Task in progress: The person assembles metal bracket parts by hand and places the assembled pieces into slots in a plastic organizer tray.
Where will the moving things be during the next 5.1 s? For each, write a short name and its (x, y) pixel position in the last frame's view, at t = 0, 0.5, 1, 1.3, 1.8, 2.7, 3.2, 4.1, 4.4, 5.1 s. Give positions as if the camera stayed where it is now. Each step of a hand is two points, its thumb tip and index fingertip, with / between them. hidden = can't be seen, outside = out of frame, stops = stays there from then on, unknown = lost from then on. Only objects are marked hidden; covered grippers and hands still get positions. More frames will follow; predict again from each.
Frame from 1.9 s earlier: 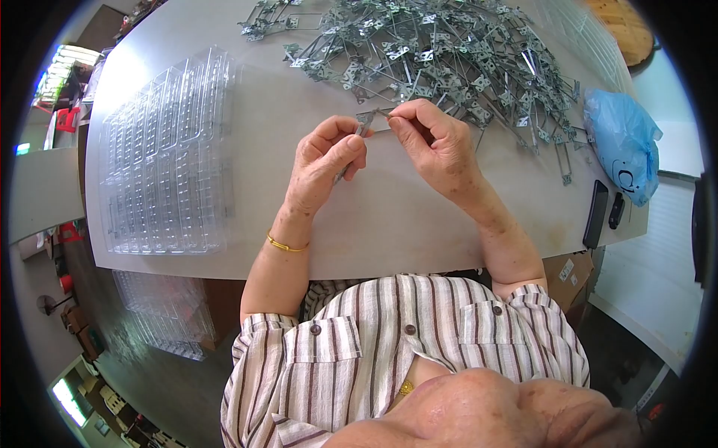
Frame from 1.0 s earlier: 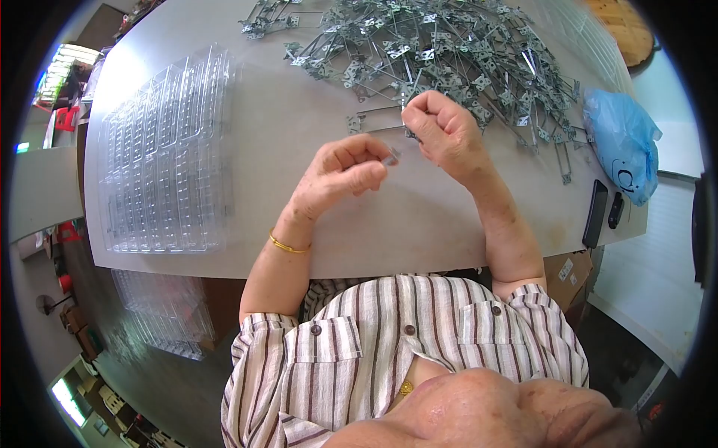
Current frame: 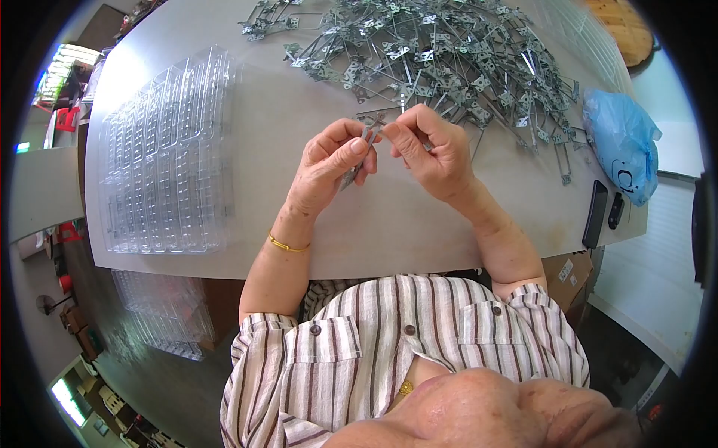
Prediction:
metal bracket with two thin arms: (360, 152) (375, 149) (392, 140) (396, 133) (407, 135) (360, 163) (123, 140) (108, 155) (113, 160) hidden
thin metal pin tool: (387, 127) (390, 113) (417, 96) (417, 93) (419, 107) (355, 175) (325, 210) (345, 229) (343, 233) (335, 230)
left hand: (358, 138)/(374, 138) (383, 148)/(381, 136) (352, 125)/(366, 121) (369, 143)/(372, 131) (394, 169)/(400, 159) (337, 170)/(341, 168) (121, 162)/(123, 159) (106, 169)/(109, 169) (108, 168)/(110, 167) (144, 46)/(147, 43)
right hand: (391, 131)/(397, 137) (409, 120)/(399, 117) (432, 106)/(417, 105) (435, 96)/(422, 98) (435, 83)/(424, 90) (402, 153)/(393, 143) (333, 210)/(336, 204) (349, 233)/(353, 229) (350, 236)/(353, 232) (344, 233)/(347, 227)

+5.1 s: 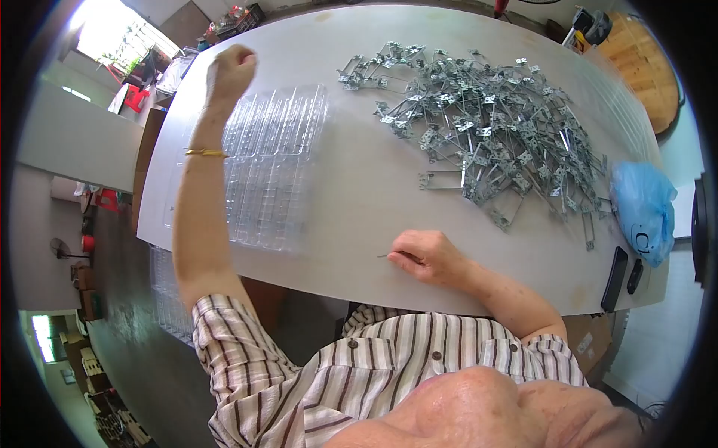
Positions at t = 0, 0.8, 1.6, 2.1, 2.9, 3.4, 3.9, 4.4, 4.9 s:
thin metal pin tool: (388, 255) (392, 260) (387, 261) (387, 261) (383, 263) (377, 262) (374, 264) (379, 267) (425, 219)
metal bracket with two thin arms: (353, 72) hidden hidden hidden hidden (395, 43) (406, 53) (434, 118) (401, 170)
metal bracket with two thin arms: (394, 84) (391, 80) (405, 79) (451, 109) (396, 138) stops
left hand: (251, 56)/(252, 55) (371, 75)/(361, 71) (383, 72)/(367, 66) (446, 97)/(429, 79) (415, 88)/(403, 84) (388, 59)/(387, 46) (401, 56)/(402, 53) (423, 110)/(427, 104) (395, 169)/(403, 163)
right hand: (395, 259)/(399, 255) (397, 264)/(400, 258) (393, 265)/(395, 259) (391, 264)/(395, 259) (388, 265)/(395, 260) (382, 267)/(388, 261) (378, 268)/(384, 262) (386, 273)/(388, 266) (488, 175)/(483, 172)

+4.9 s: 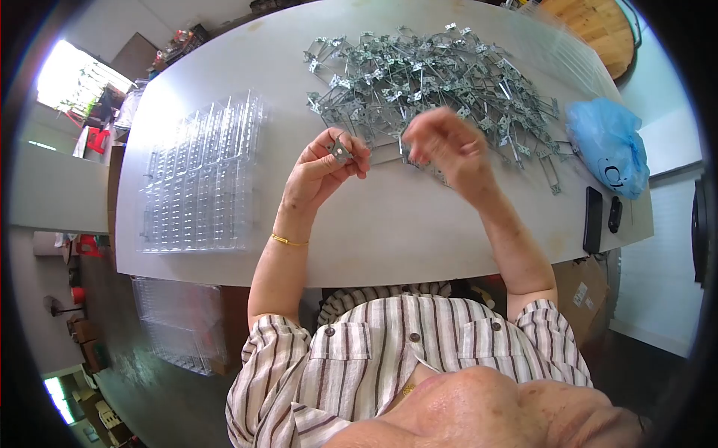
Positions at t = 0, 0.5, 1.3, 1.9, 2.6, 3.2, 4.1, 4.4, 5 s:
thin metal pin tool: (375, 190) (407, 138) (409, 146) (409, 153) (402, 167) (420, 150) (410, 156) (411, 156) (417, 176)
metal bracket with two thin arms: (342, 151) (381, 155) (379, 166) (380, 173) (382, 180) (378, 171) (382, 174) (385, 173) (391, 180)
left hand: (338, 152)/(345, 146) (358, 168)/(366, 162) (368, 164)/(374, 177) (380, 176)/(383, 182) (387, 193)/(384, 190) (371, 167)/(373, 178) (378, 175)/(382, 182) (383, 184)/(382, 186) (384, 192)/(380, 196)
right hand: (416, 139)/(412, 138) (412, 141)/(408, 139) (414, 151)/(416, 146) (409, 161)/(407, 150) (405, 166)/(403, 168) (424, 151)/(426, 146) (415, 159)/(414, 151) (410, 167)/(405, 153) (419, 161)/(406, 166)

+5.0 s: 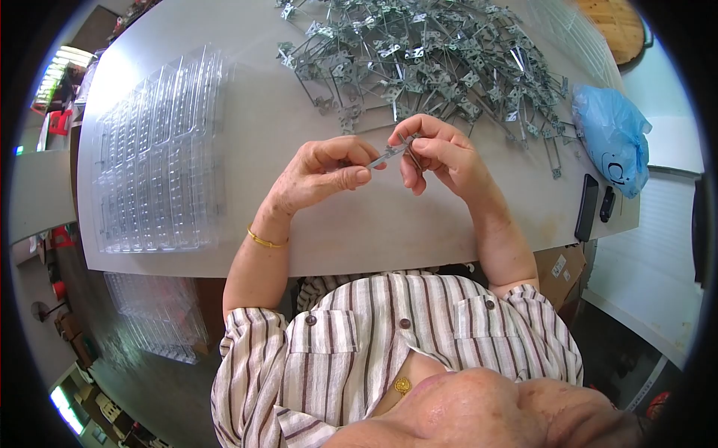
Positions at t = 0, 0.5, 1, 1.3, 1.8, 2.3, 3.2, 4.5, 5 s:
thin metal pin tool: (413, 157) (415, 160) (425, 132) (406, 134) (400, 138) (402, 134) (413, 124) stops
metal bracket with two thin arms: (379, 160) (386, 178) (374, 167) (365, 157) (372, 156) (355, 140) (375, 142) (377, 128) (378, 127)
left hand: (370, 176)/(363, 178) (377, 193)/(372, 191) (369, 173)/(372, 179) (360, 151)/(365, 159) (369, 167)/(369, 167) (360, 159)/(362, 114) (345, 137)/(361, 119) (359, 137)/(371, 139) (364, 143)/(370, 147)
right hand: (417, 137)/(398, 141) (409, 134)/(411, 145) (437, 117)/(434, 119) (413, 143)/(424, 135) (400, 148)/(408, 142) (407, 142)/(408, 143) (412, 135)/(421, 126) (414, 136)/(416, 132) (413, 136)/(414, 131)

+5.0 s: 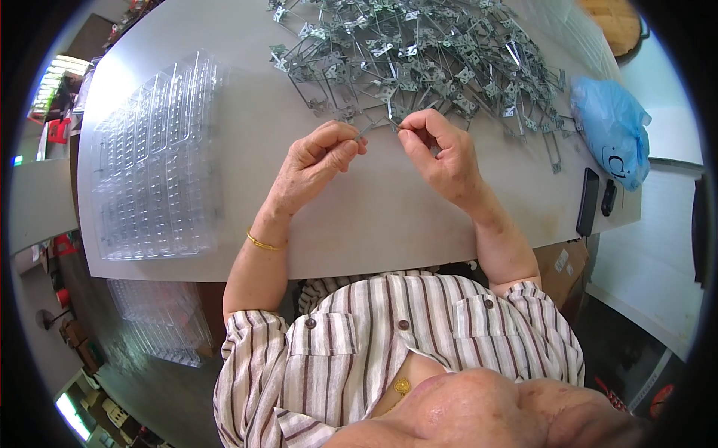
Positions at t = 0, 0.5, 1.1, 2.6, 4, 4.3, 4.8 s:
thin metal pin tool: (402, 127) (395, 133) (412, 124) (397, 135) (401, 130) (398, 136) (397, 142)
metal bracket with two thin arms: (369, 128) (372, 138) (384, 172) (365, 150) (358, 148) stops
left hand: (355, 144)/(362, 148) (361, 163)/(364, 162) (371, 183)/(376, 182) (352, 161)/(359, 170) (341, 140)/(351, 159) (344, 143)/(353, 160) (347, 148)/(359, 154)
right hand: (405, 135)/(406, 130) (401, 137)/(390, 131) (415, 123)/(415, 129) (411, 132)/(388, 131) (413, 139)/(420, 130) (400, 148)/(411, 140) (403, 150)/(416, 147)

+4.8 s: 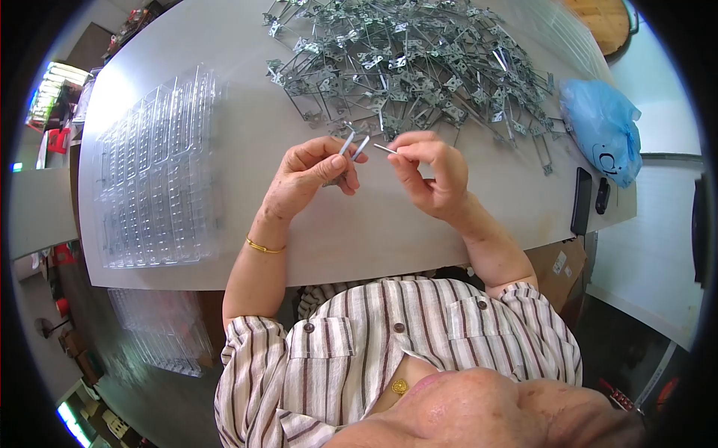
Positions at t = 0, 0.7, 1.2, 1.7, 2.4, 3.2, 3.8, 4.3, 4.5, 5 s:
thin metal pin tool: (387, 149) (370, 179) (390, 164) (389, 160) (386, 143) (387, 143) (380, 153) (402, 131) (386, 137) (382, 139)
metal bracket with two thin arms: (348, 155) (333, 146) (343, 152) (356, 178) (356, 167) (358, 160) (357, 165) (346, 164) (339, 158) (348, 155)
left hand: (341, 156)/(352, 161) (334, 169)/(336, 119) (339, 166)/(347, 129) (350, 158)/(352, 177) (348, 156)/(352, 169) (358, 173)/(354, 174) (365, 180)/(352, 179) (348, 162)/(348, 171) (335, 149)/(340, 161) (345, 161)/(348, 165)
right hand: (394, 156)/(405, 153) (368, 171)/(376, 169) (389, 154)/(403, 150) (393, 160)/(403, 152) (393, 153)/(400, 146) (390, 151)/(387, 145) (384, 156)/(381, 154) (403, 134)/(399, 133) (390, 146)/(386, 141) (387, 149)/(386, 147)

